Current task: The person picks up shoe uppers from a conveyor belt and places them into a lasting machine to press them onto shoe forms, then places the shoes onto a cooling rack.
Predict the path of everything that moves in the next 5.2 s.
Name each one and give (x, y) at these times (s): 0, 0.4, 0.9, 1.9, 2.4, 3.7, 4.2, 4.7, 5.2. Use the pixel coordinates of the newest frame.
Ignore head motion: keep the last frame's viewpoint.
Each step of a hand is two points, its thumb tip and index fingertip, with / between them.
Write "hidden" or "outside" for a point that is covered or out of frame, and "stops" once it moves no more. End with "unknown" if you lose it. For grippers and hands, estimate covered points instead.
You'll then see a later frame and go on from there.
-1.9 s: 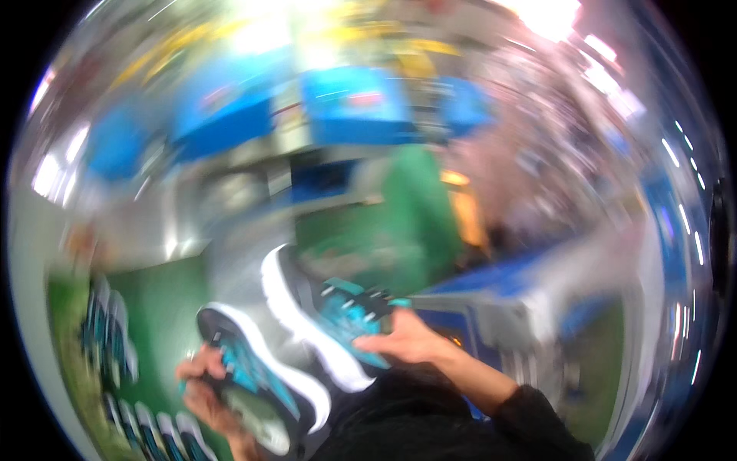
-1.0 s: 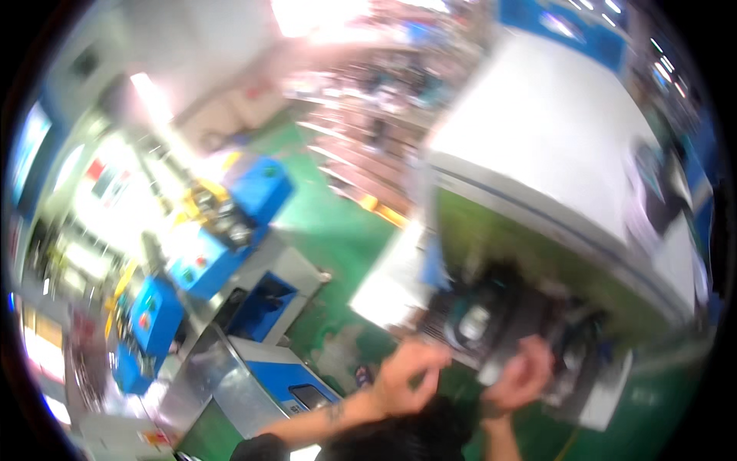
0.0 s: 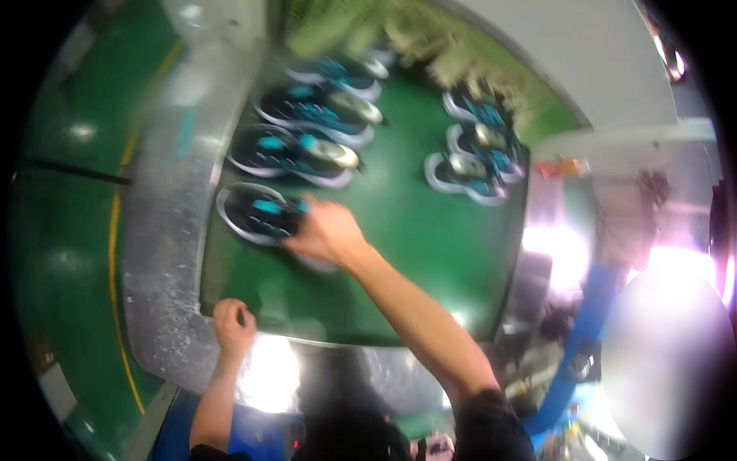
black and teal sneaker: (274, 222) (520, 430) outside outside (562, 458) hidden hidden hidden hidden
black and teal sneaker: (619, 454) (619, 454) (619, 454) outside (510, 446) (477, 399) (496, 349) stops
black and teal sneaker: (464, 179) (464, 179) (464, 179) (464, 179) (464, 179) (464, 179) (464, 179) (465, 205) (496, 361)
left hand: (251, 329)/(249, 328) (395, 369)/(387, 328) outside outside outside (487, 426)/(483, 412) (447, 352)/(441, 330) (328, 257)/(329, 238) (550, 362)/(529, 362)
right hand: (290, 259)/(310, 238) (507, 442)/(506, 425) outside outside (561, 458)/(562, 459) unknown

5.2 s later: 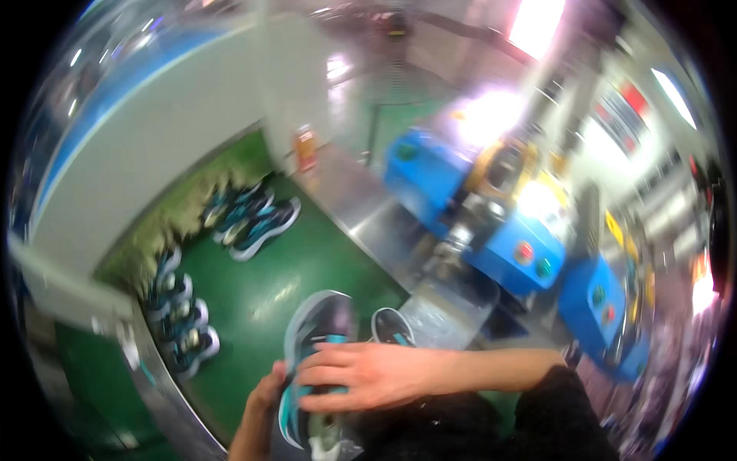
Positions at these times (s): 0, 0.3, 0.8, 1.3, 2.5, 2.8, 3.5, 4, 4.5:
black and teal sneaker: (317, 369) (421, 335) (527, 279) (529, 224) (505, 165) stops
black and teal sneaker: (503, 171) (503, 171) (503, 173) (488, 160) (464, 267) (464, 267) (449, 295) (544, 358) (555, 362)
left hand: (275, 365)/(311, 360) (473, 374)/(455, 320) (517, 181)/(497, 158) (473, 140)/(463, 137) (440, 220)/(411, 207) (452, 210)/(438, 201) (454, 330)/(431, 307) (562, 392)/(536, 356) (571, 317)/(565, 318)
right hand: (351, 404)/(301, 398) (481, 395)/(490, 339) (564, 304)/(556, 297) (549, 224)/(544, 223) (466, 167)/(464, 141) (456, 193)/(454, 176) (531, 284)/(543, 256) (545, 361)/(510, 363) (540, 354)/(507, 362)

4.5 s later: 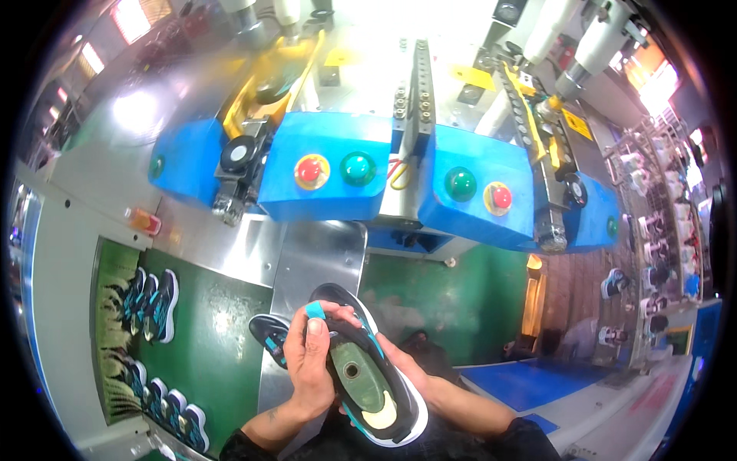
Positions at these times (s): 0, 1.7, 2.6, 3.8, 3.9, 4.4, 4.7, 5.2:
black and teal sneaker: (363, 366) (678, 336) hidden hidden hidden (657, 339) stops
black and teal sneaker: (193, 428) (193, 428) (193, 428) (228, 417) (232, 412) (374, 314) (595, 205) (604, 230)
left hand: (318, 320)/(338, 304) (641, 303)/(645, 303) (501, 379)/(501, 365) outside (249, 458)/(244, 459) (379, 336)/(353, 321) (571, 190)/(542, 158) (554, 122)/(537, 106)
right hand: (379, 330)/(337, 355) (676, 325)/(677, 342) (456, 346)/(453, 331) (226, 426)/(230, 410) (233, 422)/(237, 407) (468, 349)/(443, 303) (608, 239)/(597, 226) (611, 259)/(610, 247)

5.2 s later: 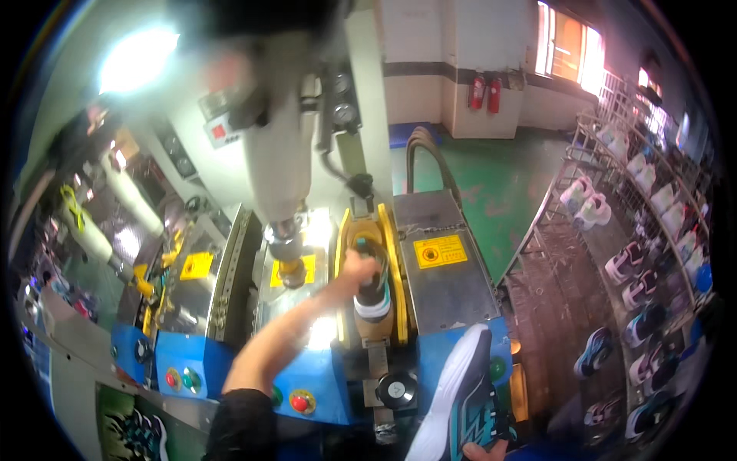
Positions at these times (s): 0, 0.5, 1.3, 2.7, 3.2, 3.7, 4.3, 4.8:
black and teal sneaker: (370, 279) (242, 444) (252, 459) outside outside stops
black and teal sneaker: hidden (183, 296) (183, 296) (183, 296) (183, 296) (183, 296) (183, 296) (149, 313)
black and teal sneaker: (461, 403) (359, 293) (321, 297) (321, 297) (321, 297) (321, 297) hidden hidden
black and teal sneaker: (155, 438) (155, 438) (155, 438) (155, 438) outside outside (168, 413) (156, 363)
left hand: (377, 271)/(359, 255) outside/(227, 439) outside outside outside outside (150, 342)/(142, 332) (120, 332)/(125, 325)
right hand: (459, 448)/(482, 416) (365, 279)/(374, 276) (285, 344)/(293, 310) outside outside outside (155, 439)/(164, 414) (138, 366)/(145, 360)

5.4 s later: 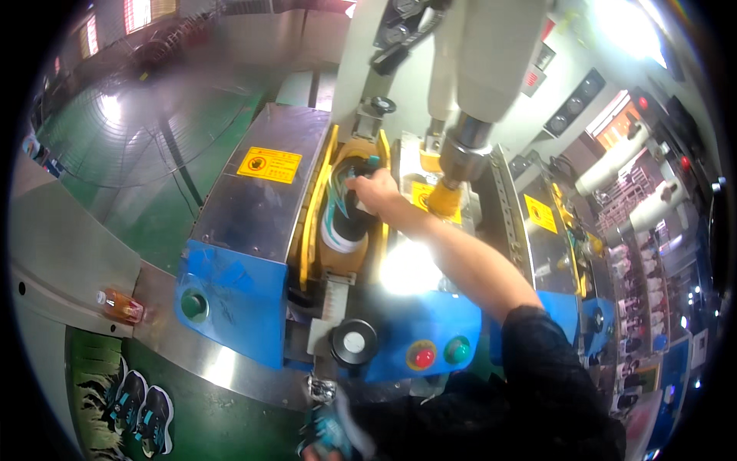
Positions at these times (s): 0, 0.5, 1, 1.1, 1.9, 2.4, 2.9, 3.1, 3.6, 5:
black and teal sneaker: (334, 431) (359, 418) (359, 418) (359, 418) (359, 418) (360, 413) (360, 408) (357, 404) outside outside
left hand: (334, 454)/(312, 447) (340, 390)/(297, 375) (333, 389)/(307, 374) (331, 390)/(305, 375) (321, 396)/(292, 382) (314, 390)/(288, 376) (385, 432)/(340, 423) (387, 431)/(351, 423) outside outside
right hand: (349, 182)/(371, 181) (286, 375)/(265, 316) (298, 347)/(287, 296) (326, 273)/(344, 232) (327, 253)/(342, 213) (297, 369)/(275, 347) (450, 398)/(455, 361) (458, 405)/(462, 371) outside unknown

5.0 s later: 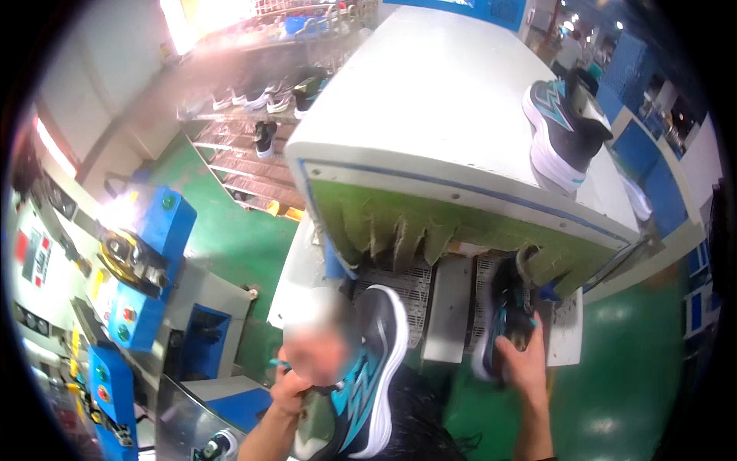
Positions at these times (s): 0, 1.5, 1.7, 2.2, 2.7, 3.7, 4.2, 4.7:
black and teal sneaker: (130, 260) (130, 260) (130, 260) (130, 260) (130, 260) (177, 426) (208, 386) (215, 416)
black and teal sneaker: hidden outside outside outside (134, 186) (102, 233) (86, 245) (86, 245)
left hand: (303, 374)/(311, 361) outside outside outside (107, 224)/(98, 238) (127, 379)/(143, 392) (159, 391)/(168, 385) (157, 415)/(173, 412)
right hand: (496, 341)/(515, 313) outside outside outside (137, 186)/(141, 180) (106, 240)/(109, 227) (94, 239)/(92, 226) (115, 368)/(106, 364)

